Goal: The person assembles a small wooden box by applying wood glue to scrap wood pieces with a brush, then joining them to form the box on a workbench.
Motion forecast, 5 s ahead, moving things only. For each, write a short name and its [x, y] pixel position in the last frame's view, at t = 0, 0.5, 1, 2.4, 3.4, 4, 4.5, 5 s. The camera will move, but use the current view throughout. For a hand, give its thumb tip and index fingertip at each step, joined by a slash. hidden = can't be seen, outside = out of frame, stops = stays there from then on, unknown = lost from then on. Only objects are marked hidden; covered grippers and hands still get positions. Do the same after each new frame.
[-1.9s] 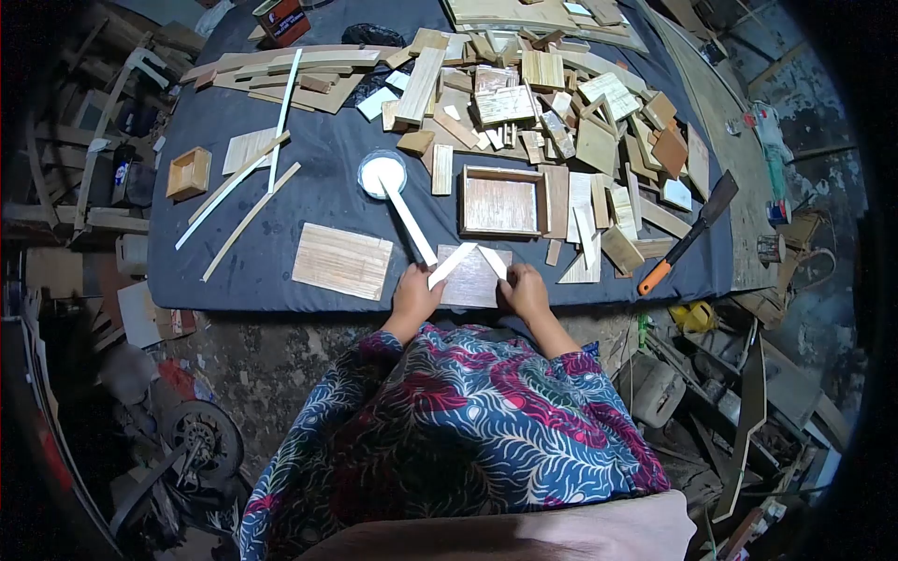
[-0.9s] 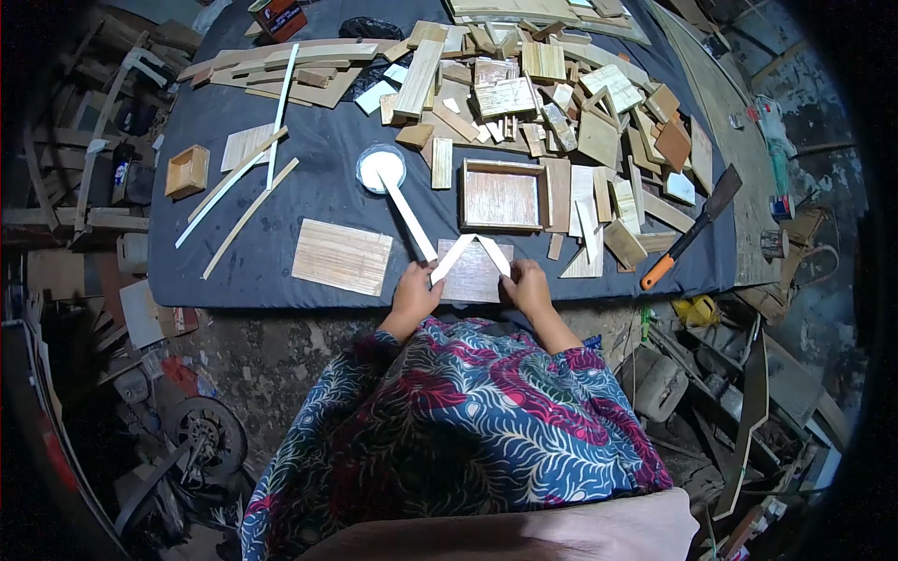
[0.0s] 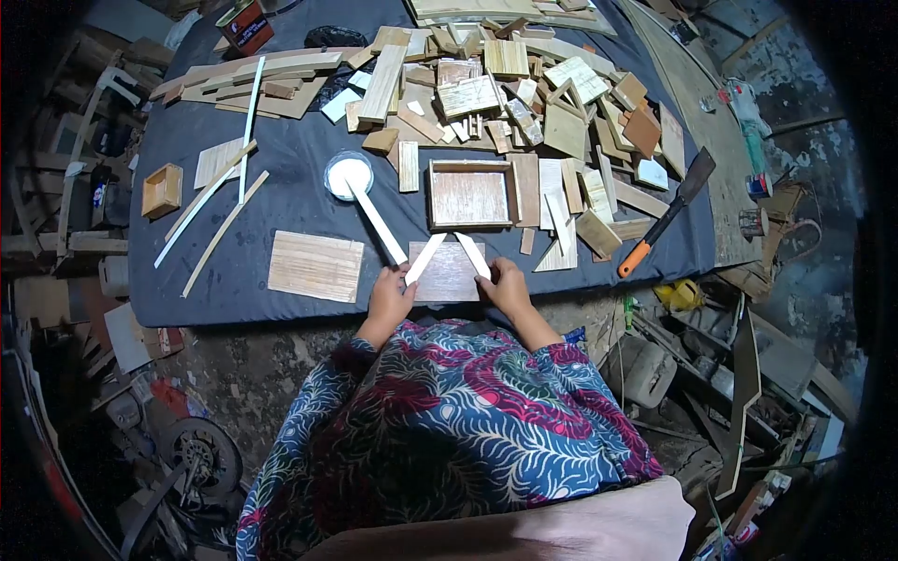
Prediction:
left hand: [416, 284]/[408, 269] [415, 285]/[409, 270] [418, 283]/[410, 267] [408, 281]/[405, 277] [410, 265]/[412, 264] [425, 263]/[430, 266] [427, 264]/[432, 266] [432, 263]/[435, 261]
right hand: [482, 278]/[492, 268] [489, 274]/[497, 265] [482, 263]/[485, 254] [453, 246]/[452, 245] [451, 264]/[450, 263] [479, 256]/[488, 246] [474, 266]/[482, 255] [479, 243]/[486, 234]

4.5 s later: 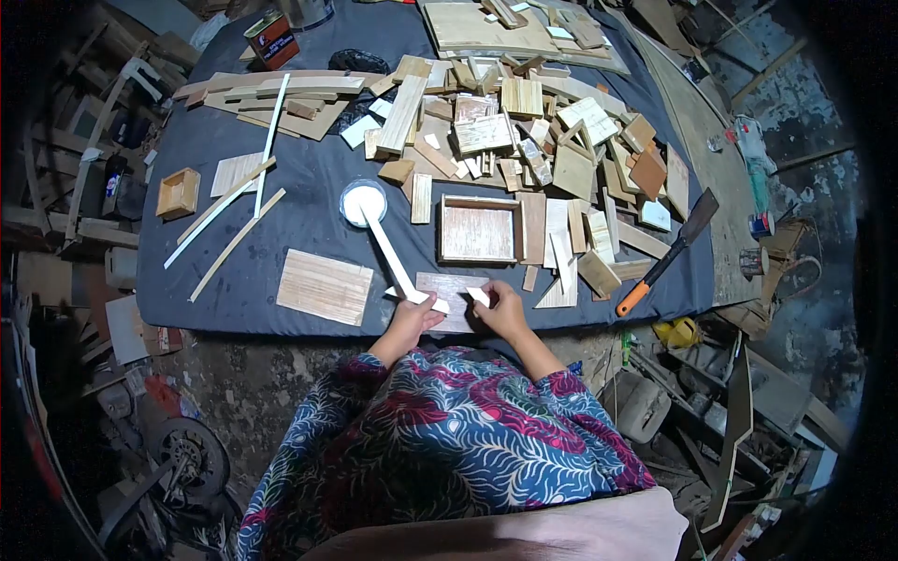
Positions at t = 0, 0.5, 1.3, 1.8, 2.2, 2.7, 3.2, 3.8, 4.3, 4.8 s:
pale wood strip with mitered ends: [420, 300] [424, 300] [425, 300] [441, 299] [442, 297] [438, 306] [433, 299] [430, 311] [429, 303] [432, 296]
left hand: [434, 295]/[437, 296] [437, 295]/[441, 292] [436, 295]/[440, 294] [422, 289]/[423, 288] [416, 290]/[417, 291] [418, 303]/[418, 302] [413, 298]/[415, 299] [424, 312]/[423, 311] [422, 306]/[420, 308] [427, 304]/[423, 300]
right hand: [477, 300]/[486, 290] [484, 278]/[491, 270] [462, 295]/[456, 303] [464, 304]/[463, 303] [467, 299]/[466, 297] [469, 293]/[468, 295] [459, 293]/[458, 295] [490, 290]/[483, 284] [482, 304]/[484, 297] [473, 301]/[482, 298]

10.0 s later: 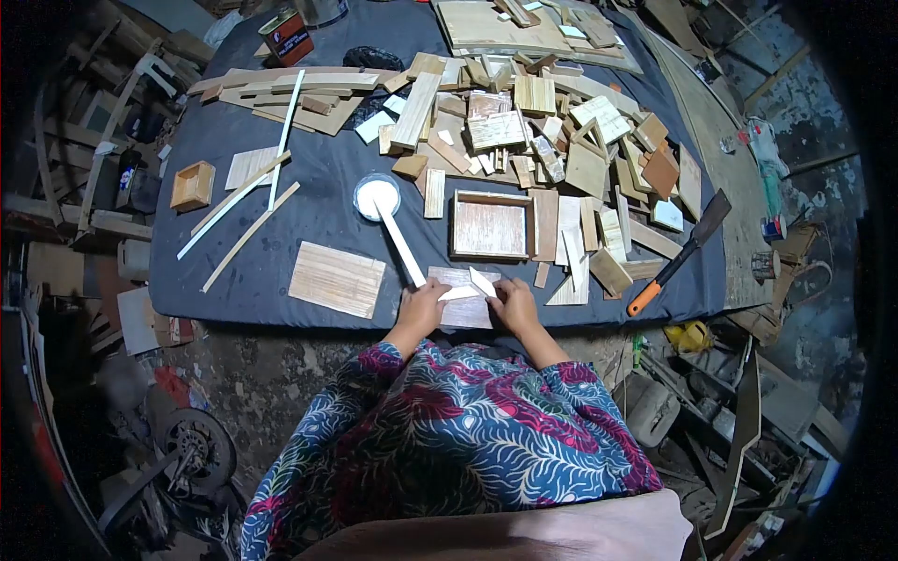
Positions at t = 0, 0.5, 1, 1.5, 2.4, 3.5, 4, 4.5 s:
left hand: [444, 302]/[449, 289] [442, 296]/[446, 283] [450, 298]/[441, 276] [452, 301]/[446, 289] [455, 300]/[451, 277] [452, 295]/[448, 269] [449, 302]/[445, 277] [449, 295]/[444, 278]

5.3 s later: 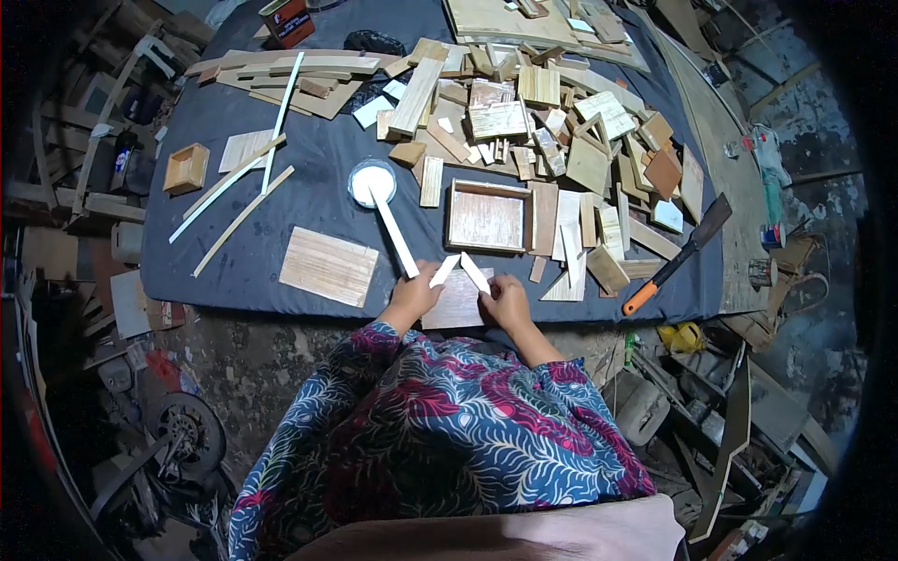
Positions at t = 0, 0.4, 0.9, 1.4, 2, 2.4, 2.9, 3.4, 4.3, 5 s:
left hand: [441, 286]/[439, 267] [431, 295]/[428, 278] [426, 306]/[420, 288] [428, 305]/[426, 289] [427, 305]/[426, 288] [430, 304]/[425, 284] [432, 294]/[426, 274] [439, 292]/[439, 272] [433, 296]/[434, 277] [431, 300]/[433, 282]
right hand: [484, 294]/[491, 288] [501, 290]/[507, 285] [488, 303]/[498, 292] [489, 303]/[495, 294] [485, 300]/[490, 291] [481, 298]/[491, 285] [484, 288]/[493, 282] [477, 289]/[484, 279] [480, 290]/[486, 277] [572, 279]/[578, 277]

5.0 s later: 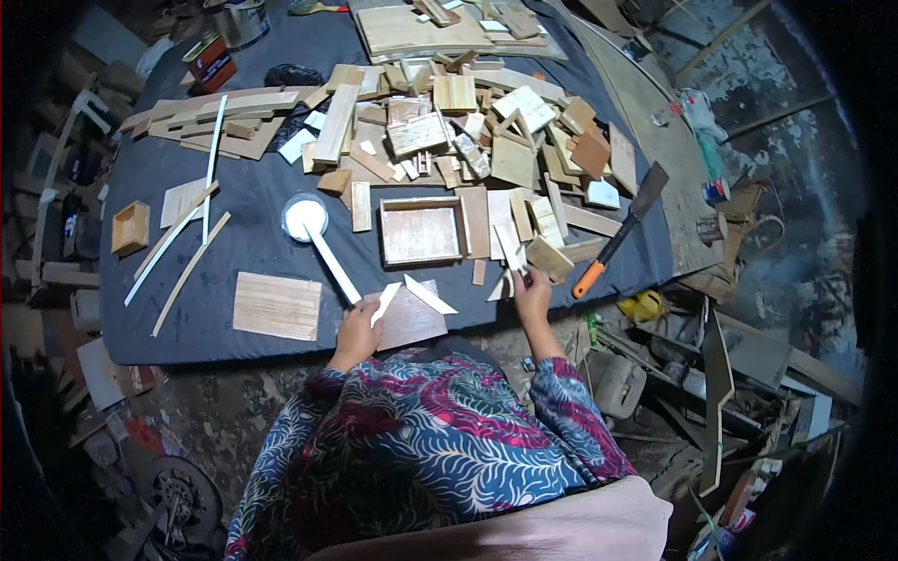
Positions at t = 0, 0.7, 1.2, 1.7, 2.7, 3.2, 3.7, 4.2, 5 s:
narrow pale wood strip with pointed ends: [508, 251] [480, 279] [480, 279] [480, 279] [507, 272] [505, 276] stops
triangular pale wood offcut: [502, 286] [509, 279] [516, 285] [515, 270] [543, 247] [545, 235] [545, 235] hidden hidden
left hand: [379, 321]/[377, 303] [379, 323]/[377, 305] [396, 325]/[390, 319] [489, 306]/[486, 298] [513, 284]/[503, 260] [510, 289]/[498, 259] [498, 285]/[485, 269] [447, 298]/[441, 290] [397, 329]/[394, 321]
right hand: [513, 275]/[519, 272] [514, 273]/[529, 275] [516, 279]/[517, 270] [518, 266]/[513, 263] [542, 250]/[542, 242] [557, 208]/[566, 199] [538, 223]/[542, 223] [473, 210]/[475, 216] [461, 214]/[468, 217]

